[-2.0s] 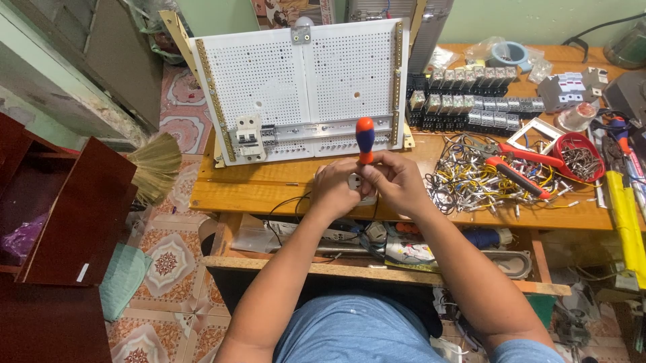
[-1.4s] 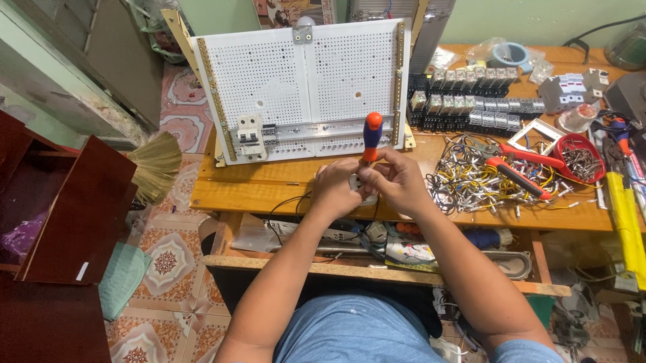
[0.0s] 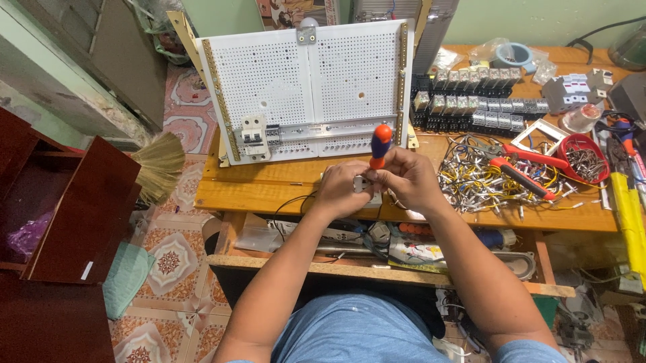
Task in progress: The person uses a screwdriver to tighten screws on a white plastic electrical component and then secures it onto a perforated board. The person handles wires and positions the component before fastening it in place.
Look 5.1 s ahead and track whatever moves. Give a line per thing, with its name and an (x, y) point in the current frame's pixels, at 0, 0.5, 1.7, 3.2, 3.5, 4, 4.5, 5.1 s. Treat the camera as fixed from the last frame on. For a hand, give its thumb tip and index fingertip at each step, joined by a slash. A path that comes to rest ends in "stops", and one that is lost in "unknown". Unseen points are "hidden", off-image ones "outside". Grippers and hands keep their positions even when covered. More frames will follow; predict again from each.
orange and blue screwdriver: (380, 149) (381, 150) (381, 145) (375, 168) (377, 148) (380, 148) (385, 150) (376, 155)
right hand: (368, 174)/(373, 166) (368, 176)/(373, 168) (372, 171)/(370, 167) (362, 185)/(361, 176) (371, 171)/(369, 167) (371, 171)/(371, 163) (369, 171)/(371, 161) (365, 174)/(367, 165)

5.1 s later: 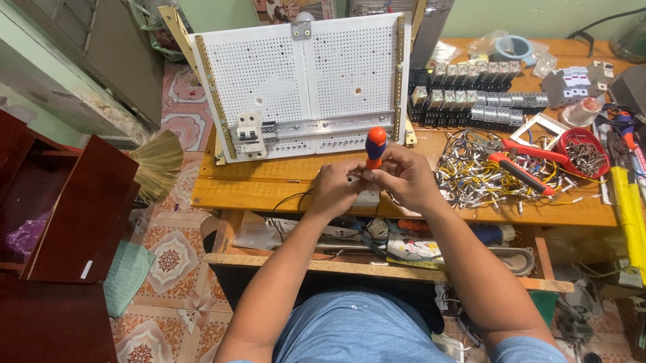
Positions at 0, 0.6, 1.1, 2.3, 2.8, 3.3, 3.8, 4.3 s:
orange and blue screwdriver: (374, 150) (379, 151) (387, 111) (375, 118) stops
left hand: (375, 181)/(379, 175) (379, 184)/(379, 176) (380, 184)/(377, 178) (376, 174)/(368, 170) (373, 178)/(372, 168) (362, 149)/(352, 151) (275, 172)/(277, 167) (275, 179)/(276, 180)
right hand: (363, 170)/(365, 160) (365, 173)/(366, 168) (390, 143)/(381, 155) (391, 146)/(383, 160) (389, 148)/(384, 164) (400, 143)/(389, 155) stops

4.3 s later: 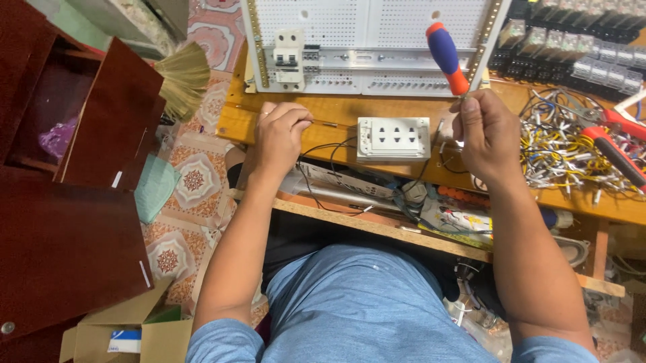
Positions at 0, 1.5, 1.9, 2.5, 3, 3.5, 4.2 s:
orange and blue screwdriver: (448, 63) (410, 123) (413, 125) (441, 98) (436, 88) (423, 100) (436, 94)
white socket faceplate: (394, 136) (396, 140) (398, 142) (395, 127) (379, 110) (367, 126) (376, 198)
cream plastic mounting box: (393, 154) (400, 156) (402, 157) (415, 150) (408, 138) (408, 138) (416, 129)
left hand: (309, 120)/(311, 121) (391, 159)/(383, 130) (393, 160)/(384, 134) (395, 157)/(390, 109) (381, 135)/(368, 88) (381, 158)/(360, 103) (410, 208)/(391, 162)
right hand: (471, 97)/(454, 111) (415, 165)/(427, 119) (417, 167)/(432, 119) (428, 148)/(437, 111) (427, 130)/(445, 98) (427, 138)/(438, 107) (449, 126)/(457, 113)

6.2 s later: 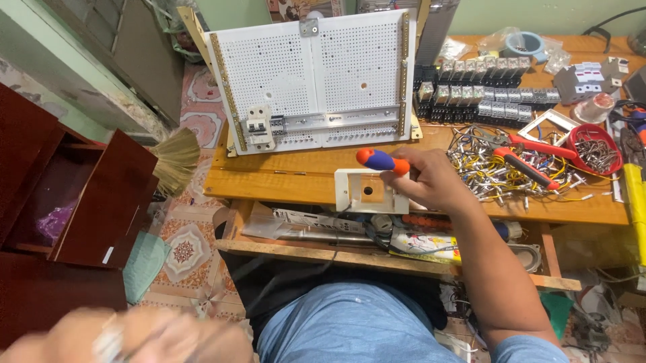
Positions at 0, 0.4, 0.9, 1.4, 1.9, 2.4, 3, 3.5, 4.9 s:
orange and blue screwdriver: (385, 161) (460, 99) (472, 63) (448, 38) (404, 68) (414, 59) (434, 46) (416, 81) (436, 47)
white socket faceplate: hidden (328, 178) (355, 152) (360, 156) (354, 158) stops
cream plastic mounting box: (370, 191) (408, 113) (430, 61) (412, 40) (375, 82) (363, 59) (392, 92) (391, 131) (316, 73)
black wire with white ferrules: hidden (415, 167) (403, 135) (396, 137) (392, 73) stops
right hand: (385, 175)/(385, 169) (436, 115)/(429, 111) (446, 82)/(442, 81) (424, 56)/(415, 58) (391, 92)/(387, 99) (406, 85)/(407, 78) (423, 78)/(418, 69) (410, 103)/(409, 93) (425, 76)/(424, 67)

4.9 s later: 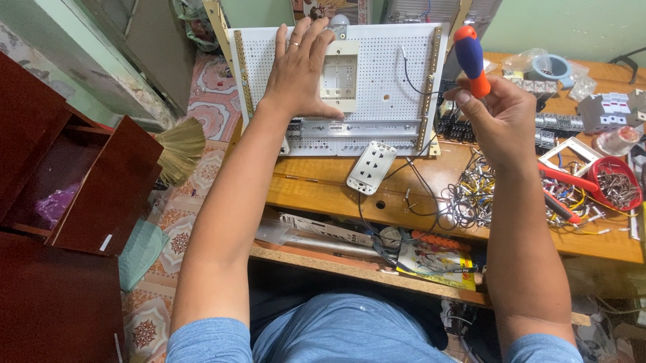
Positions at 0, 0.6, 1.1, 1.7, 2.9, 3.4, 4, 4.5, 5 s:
orange and blue screwdriver: (472, 65) (472, 62) (473, 62) (565, 54) (645, 212) (584, 211) (481, 184) (439, 164) (436, 170)
white socket faceplate: (371, 167) (371, 167) (371, 167) (371, 167) (371, 167) (378, 164) (393, 177) stops
left hand: (344, 119)/(333, 36) (340, 123)/(332, 36) (344, 117)/(328, 33) (343, 118)/(330, 35) (358, 129)/(344, 35) (388, 195)/(382, 158) (396, 204)/(391, 166) (377, 148)/(387, 138) (393, 147)/(406, 140)
right hand: (458, 93)/(457, 83) (459, 92)/(458, 82) (464, 91)/(460, 80) (557, 92)/(531, 83) (644, 223)/(615, 209) (571, 207)/(595, 196) (456, 185)/(483, 174) (425, 164)/(432, 164) (423, 168)/(432, 168)

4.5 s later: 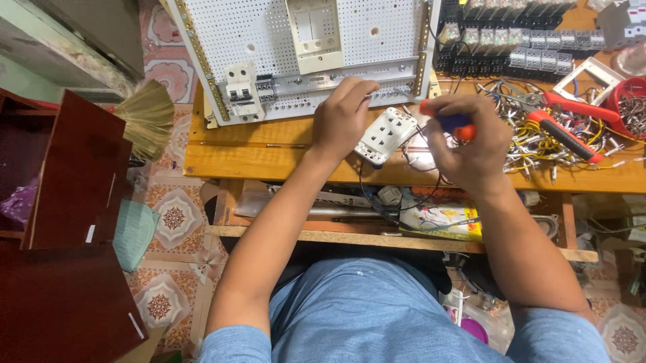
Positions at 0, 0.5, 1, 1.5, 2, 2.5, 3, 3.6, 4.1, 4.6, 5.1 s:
orange and blue screwdriver: (446, 118) (441, 125) (435, 131) (468, 119) (463, 119) (450, 120) (448, 110) (448, 107) (450, 110) stops
left hand: (367, 100)/(378, 88) (386, 97)/(400, 86) (388, 96)/(401, 90) (398, 103)/(409, 80) (404, 112)/(416, 79) (404, 112)/(414, 81) (401, 111)/(414, 81) (401, 111)/(413, 83) stops
right hand: (428, 120)/(438, 119) (426, 124)/(437, 123) (417, 130)/(427, 128) (453, 116)/(466, 118) (450, 115)/(463, 115) (434, 121)/(445, 117) (441, 112)/(448, 107) (446, 111)/(449, 103) (443, 115)/(454, 106) stops

